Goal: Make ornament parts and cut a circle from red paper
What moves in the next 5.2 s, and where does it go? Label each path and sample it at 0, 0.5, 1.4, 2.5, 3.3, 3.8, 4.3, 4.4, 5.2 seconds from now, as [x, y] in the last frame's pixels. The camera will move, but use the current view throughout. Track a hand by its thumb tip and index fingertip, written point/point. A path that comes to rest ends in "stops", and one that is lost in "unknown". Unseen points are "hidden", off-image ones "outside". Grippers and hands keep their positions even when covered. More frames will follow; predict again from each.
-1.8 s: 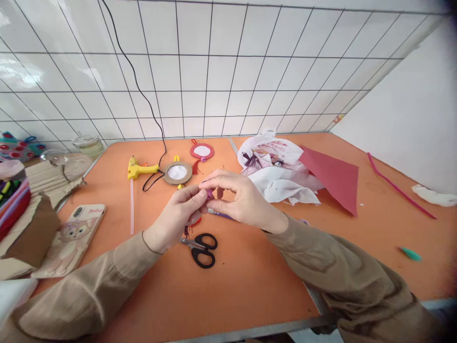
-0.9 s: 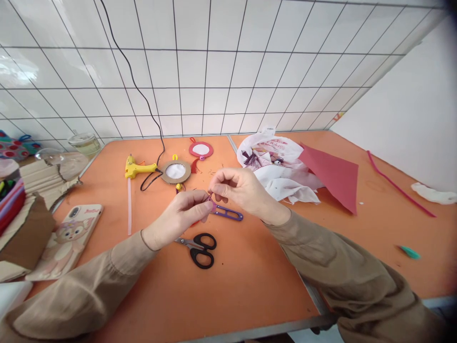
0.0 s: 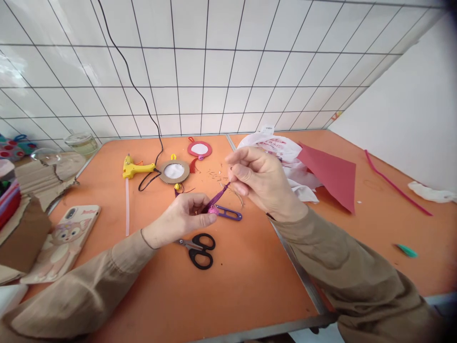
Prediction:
pink bead: [213, 211] [190, 197] [187, 202] hidden [193, 194] [200, 195] [204, 196] [203, 197] [202, 201]
dark purple tassel: [218, 197] [213, 195] [210, 220] [222, 198] [231, 195] [234, 194] [230, 198] stops
left hand: [223, 215]/[211, 217] [197, 192]/[198, 192] [209, 201]/[202, 210] [202, 196]/[192, 210] [198, 194]/[206, 178] [212, 200]/[201, 190] [218, 205]/[206, 193] [220, 208]/[203, 196] [206, 205]/[207, 202]
right hand: [229, 165]/[230, 165] [230, 169]/[238, 171] [205, 199]/[212, 198] [209, 196]/[211, 204] [218, 192]/[222, 201] [217, 191]/[221, 200] [216, 192]/[221, 203] [216, 192]/[221, 203] [211, 197]/[215, 207]

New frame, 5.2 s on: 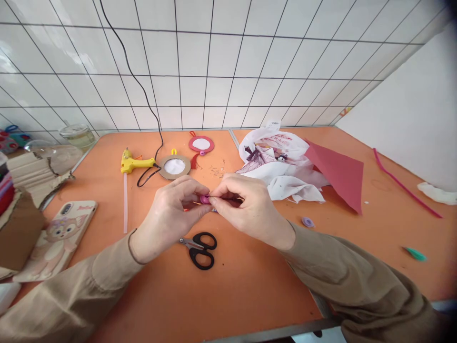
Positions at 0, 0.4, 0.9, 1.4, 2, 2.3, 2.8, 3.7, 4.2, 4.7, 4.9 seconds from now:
pink bead: [204, 200] [207, 201] [206, 202] [201, 200] [197, 205] [192, 209] [200, 210] [167, 213] [142, 218] [138, 216] [143, 216]
dark purple tassel: [233, 200] [233, 201] [229, 201] [217, 200] [219, 214] [206, 207] [213, 206] [186, 208] hidden hidden hidden
left hand: [209, 204]/[209, 201] [202, 197]/[212, 201] [200, 196]/[201, 206] [194, 182]/[192, 190] [190, 171]/[185, 181] [190, 176]/[186, 185] [195, 179]/[189, 187] [184, 188]/[173, 193] [164, 202]/[156, 202] [162, 198]/[155, 198] [162, 202]/[161, 203]
right hand: [214, 195]/[218, 207] [214, 196]/[219, 207] [210, 198]/[213, 206] [202, 202]/[201, 199] [203, 205]/[198, 205] [198, 210]/[197, 208] [194, 215]/[199, 212] [196, 212]/[187, 202] [198, 212]/[188, 205] [197, 216]/[187, 210] [196, 217]/[186, 211]

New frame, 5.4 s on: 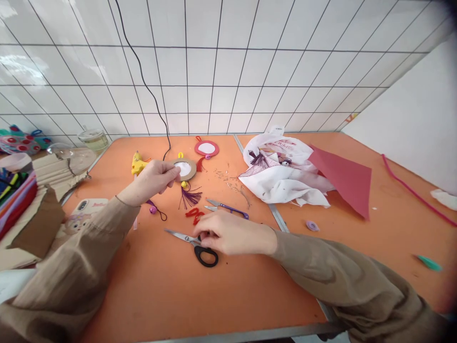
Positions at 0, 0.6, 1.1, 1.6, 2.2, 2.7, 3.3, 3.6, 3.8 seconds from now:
left hand: [180, 170]/[177, 183] [186, 145]/[189, 170] [207, 144]/[209, 172] [188, 131]/[194, 164] [191, 139]/[196, 169] [208, 159]/[200, 184] [199, 157]/[194, 179] [196, 153]/[192, 176] [199, 164]/[191, 184]
right hand: [205, 241]/[196, 245] [206, 257]/[209, 261] [205, 257]/[210, 262] [216, 224]/[210, 230] [247, 199]/[247, 207] [265, 183]/[258, 187] [265, 189]/[261, 188] [261, 188]/[261, 193] [236, 213]/[236, 210]

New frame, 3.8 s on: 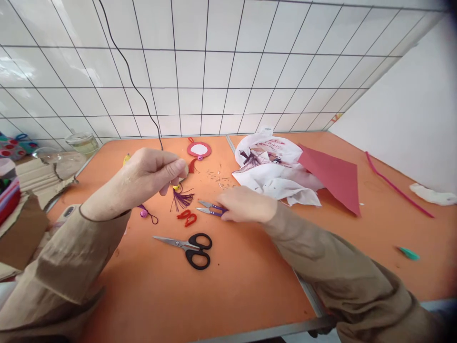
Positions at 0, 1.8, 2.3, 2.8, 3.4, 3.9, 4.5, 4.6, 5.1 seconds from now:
purple thread snips: [216, 210] hidden [220, 198] [193, 260] [295, 124] [291, 127] [290, 133] [293, 133] [301, 126]
red paper sheet: [335, 177] hidden [263, 155] [233, 197] [220, 159] [218, 159] [210, 154] [211, 149] [213, 153]
left hand: [185, 166]/[178, 186] [191, 178]/[185, 193] [203, 158]/[212, 177] [215, 192]/[215, 185] [185, 167]/[190, 157] [178, 148]/[181, 153] [171, 141]/[173, 142] [171, 142]/[172, 142] [170, 140]/[163, 121]

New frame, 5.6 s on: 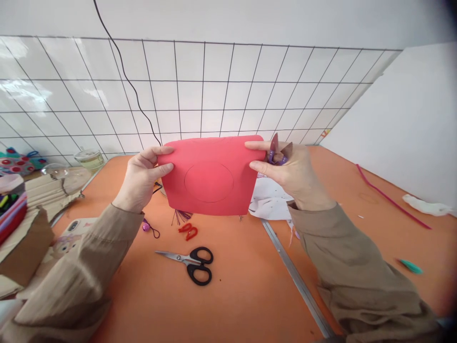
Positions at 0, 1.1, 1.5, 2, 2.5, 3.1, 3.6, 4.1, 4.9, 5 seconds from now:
purple thread snips: [278, 156] [308, 144] [284, 151] [263, 163] [275, 155] [279, 150] [282, 147] [278, 151] [286, 147] [289, 146]
red paper sheet: [211, 171] [216, 151] [199, 153] [183, 153] [198, 145] [207, 169] [216, 173] [212, 180] [212, 166] [210, 163]
left hand: [175, 164]/[172, 151] [149, 148]/[170, 153] [183, 162]/[188, 152] [151, 151]/[161, 147] [150, 153]/[149, 147] [159, 156]/[157, 155] [162, 164]/[168, 162] [164, 160]/[165, 161] [155, 151]/[155, 156] [148, 148]/[152, 153]
right hand: [249, 163]/[246, 147] [274, 140]/[282, 128] [253, 150]/[261, 146] [255, 146]/[250, 148] [244, 155]/[249, 146] unknown

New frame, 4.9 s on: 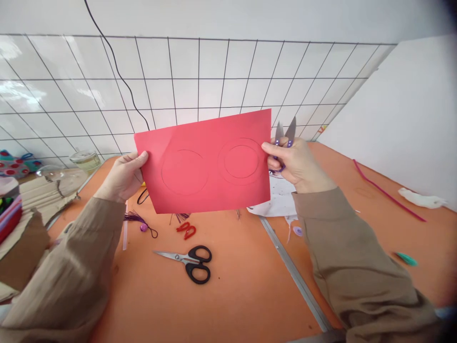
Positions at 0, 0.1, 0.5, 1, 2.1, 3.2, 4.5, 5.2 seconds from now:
purple thread snips: [283, 143] [286, 142] [280, 144] [281, 144] [215, 193] [246, 163] [210, 210] [209, 207]
red paper sheet: [208, 164] [207, 161] [203, 161] [209, 165] [183, 115] [197, 170] [150, 127] [152, 127]
left hand: [150, 150]/[151, 155] [143, 146]/[148, 152] [156, 157]/[157, 159] [167, 169]/[167, 167] [156, 153]/[152, 151] [169, 163]/[175, 162] [134, 139]/[132, 134] [133, 140]/[134, 132]
right hand: [257, 145]/[281, 151] [258, 143]/[282, 150] [254, 147]/[279, 153] [256, 145]/[276, 150] [210, 186]/[206, 202] [228, 171]/[240, 172] [202, 194]/[200, 213] [202, 194]/[204, 214]

